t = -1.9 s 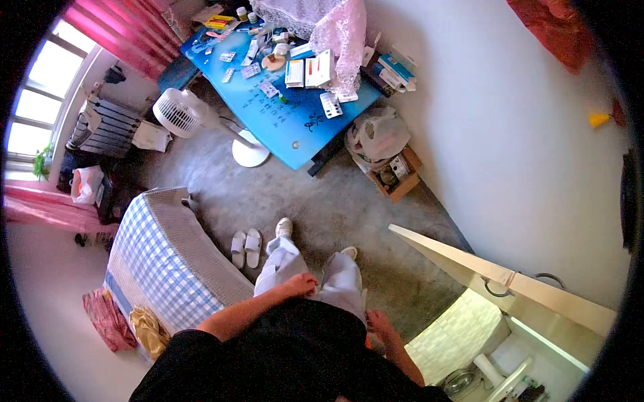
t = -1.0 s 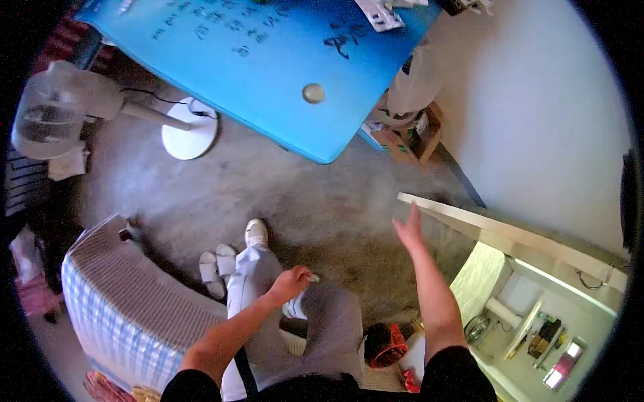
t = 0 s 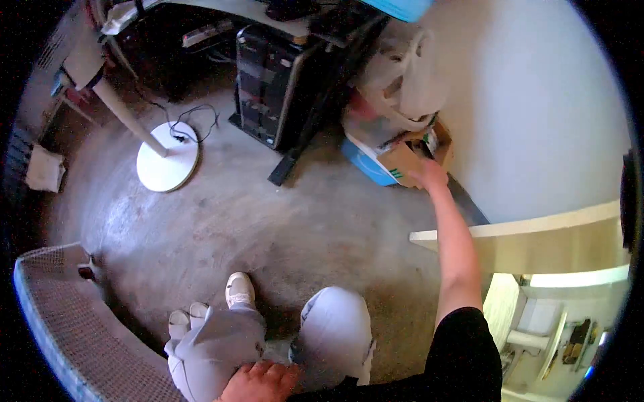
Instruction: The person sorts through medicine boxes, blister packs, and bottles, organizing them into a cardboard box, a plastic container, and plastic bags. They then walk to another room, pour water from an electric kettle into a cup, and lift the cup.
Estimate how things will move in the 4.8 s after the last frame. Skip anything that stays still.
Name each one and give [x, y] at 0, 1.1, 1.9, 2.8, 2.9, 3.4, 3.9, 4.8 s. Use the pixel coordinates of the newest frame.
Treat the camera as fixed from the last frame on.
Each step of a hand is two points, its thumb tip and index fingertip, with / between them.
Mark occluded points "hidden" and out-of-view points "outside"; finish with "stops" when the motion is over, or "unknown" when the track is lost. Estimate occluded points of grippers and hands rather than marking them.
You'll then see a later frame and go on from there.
open cardboard box: [418, 157] [357, 248] stops
large used blister pack: [440, 128] [440, 128] [373, 232] [359, 242] [360, 243] [363, 236] [403, 241] [377, 243]
round dark metal lid: hidden [364, 264] [364, 264] [364, 264] [364, 264] [365, 253] [400, 266] [385, 271]
left hand: [284, 388]/[290, 372] [296, 399]/[302, 383] outside/[309, 382] [297, 400]/[304, 383] [299, 400]/[305, 384] outside/[310, 384] stops
right hand: [411, 174]/[420, 164] [352, 287]/[354, 280] [366, 247]/[372, 237] [353, 265]/[363, 252] [351, 270]/[362, 256] [353, 264]/[354, 258] [394, 274]/[396, 269] [377, 273]/[378, 269]

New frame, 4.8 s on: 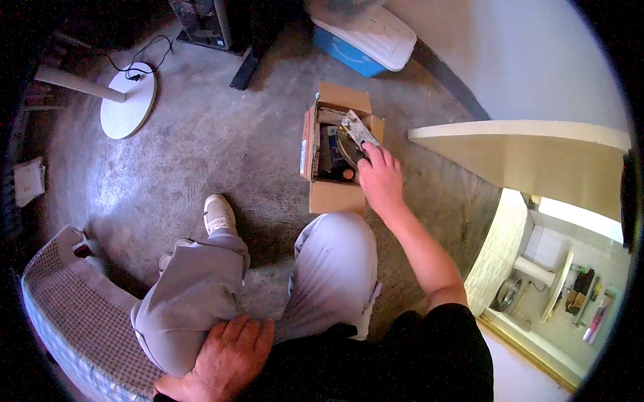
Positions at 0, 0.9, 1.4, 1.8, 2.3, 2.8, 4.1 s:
large used blister pack: [358, 131] [342, 153] [334, 165] stops
round dark metal lid: [348, 148] [306, 131] stops
blue and white medicine box: [334, 144] hidden hidden hidden [371, 133] [451, 185] [406, 236]
folded white paper leaflet: [331, 117] hidden hidden hidden [369, 79] [352, 86] [352, 86]
left hand: [258, 351]/[273, 325] [253, 341]/[257, 320] [257, 342]/[260, 321] [251, 338]/[250, 325] [242, 327]/[245, 318] [255, 295]/[252, 289] [263, 286]/[264, 274]
right hand: [364, 171]/[366, 165] [343, 125]/[347, 119] [325, 135]/[335, 135] [329, 133]/[338, 129] [367, 136]/[383, 115] [452, 201]/[434, 191] [399, 246]/[383, 245]

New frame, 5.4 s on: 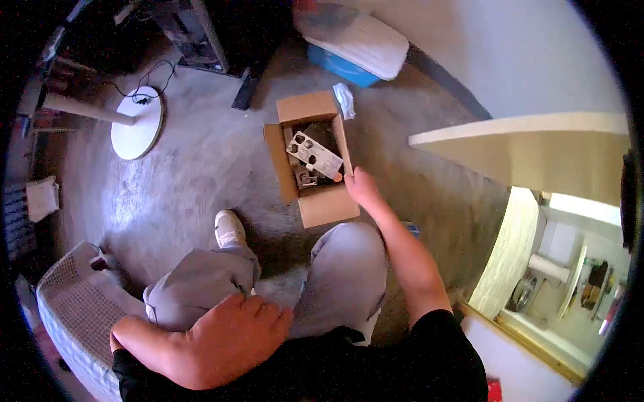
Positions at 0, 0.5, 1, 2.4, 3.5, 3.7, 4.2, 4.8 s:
open cardboard box: [312, 159] [296, 161] stops
round dark metal lid: [318, 139] [318, 139] [318, 139] [318, 139] [318, 139] [318, 139] [306, 157] [312, 157]
folded white paper leaflet: [344, 100] [343, 97] [375, 135] [416, 244] [363, 252] stops
left hand: [263, 334]/[276, 316] [244, 320]/[253, 300] [235, 321]/[241, 299] [243, 334]/[258, 311] [144, 339]/[222, 310] [143, 344]/[225, 308] [145, 341]/[225, 307] [138, 337]/[218, 312]
right hand: [345, 174]/[353, 179] [344, 119]/[346, 111] [385, 158]/[386, 146] [419, 255]/[417, 255] [319, 158]/[313, 156] [317, 155]/[313, 153] [297, 147]/[289, 143] [310, 153]/[308, 153]

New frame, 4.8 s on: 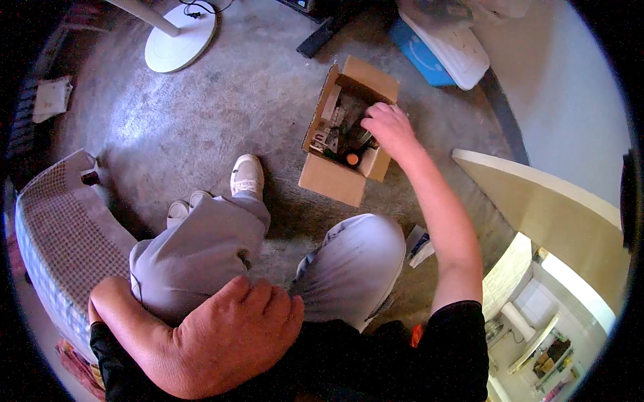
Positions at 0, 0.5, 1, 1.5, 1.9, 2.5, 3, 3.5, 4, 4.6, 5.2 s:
round dark metal lid: [358, 131] [355, 136] hidden hidden hidden [348, 114] stops
small silver blister pack: hidden hidden hidden hidden hidden [383, 123] [411, 134] [407, 132] [406, 132] [405, 132] [402, 148]
left hand: [125, 303]/[251, 292] [138, 286]/[235, 281] [136, 301]/[230, 286] [137, 294]/[237, 283] [129, 287]/[250, 269] [131, 307]/[259, 289] [135, 315]/[265, 293] [137, 337]/[280, 293] [133, 321]/[257, 282] [144, 334]/[262, 273] [157, 330]/[267, 275]
right hand: [373, 129]/[370, 128] [361, 137]/[364, 129] [365, 140]/[365, 130] [343, 128]/[341, 125] [339, 126]/[336, 118] [398, 127]/[394, 113] [427, 147]/[414, 145] [420, 147]/[409, 146] stops

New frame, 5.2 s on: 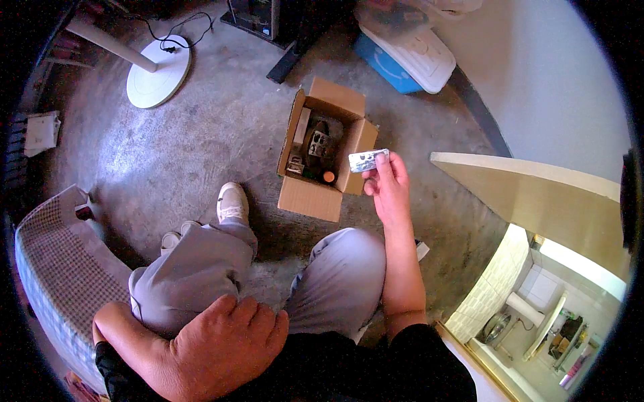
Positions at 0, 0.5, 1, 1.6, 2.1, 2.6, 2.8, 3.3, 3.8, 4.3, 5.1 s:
small silver blister pack: [368, 161] [368, 169] [353, 260] hidden hidden hidden hidden hidden [329, 172] hidden hidden
left hand: [150, 336]/[242, 289] [157, 334]/[243, 292] [167, 318]/[224, 268] [143, 317]/[176, 269] [159, 312]/[199, 283] [181, 318]/[226, 304] [200, 337]/[248, 326] [272, 352]/[269, 321] [267, 349]/[268, 324] [264, 348]/[268, 324] outside/[306, 335]
right hand: [381, 157]/[375, 157] [359, 174]/[374, 168] [347, 277]/[360, 263] [354, 394]/[353, 382] [371, 368]/[368, 379] [374, 389]/[365, 396] [370, 393]/[364, 398] outside [330, 176]/[327, 167] [322, 136]/[317, 124] [327, 144]/[325, 136]

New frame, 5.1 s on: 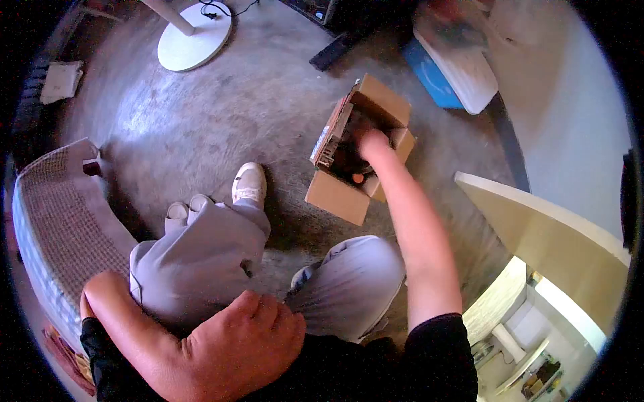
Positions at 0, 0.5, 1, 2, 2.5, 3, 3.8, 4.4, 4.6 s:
left hand: outside/[334, 348] [130, 293]/[258, 287] [128, 295]/[267, 288] [131, 297]/[275, 298] [127, 299]/[262, 305] [131, 291]/[257, 298] [128, 293]/[274, 292] [130, 293]/[263, 291] [129, 294]/[262, 290]
right hand: [359, 143]/[358, 134] [364, 128]/[363, 124] [377, 134]/[375, 119] [353, 142]/[356, 132] [358, 146]/[365, 137] [379, 134]/[377, 134] [382, 132]/[381, 131] [381, 131]/[379, 132] [371, 135]/[371, 135]

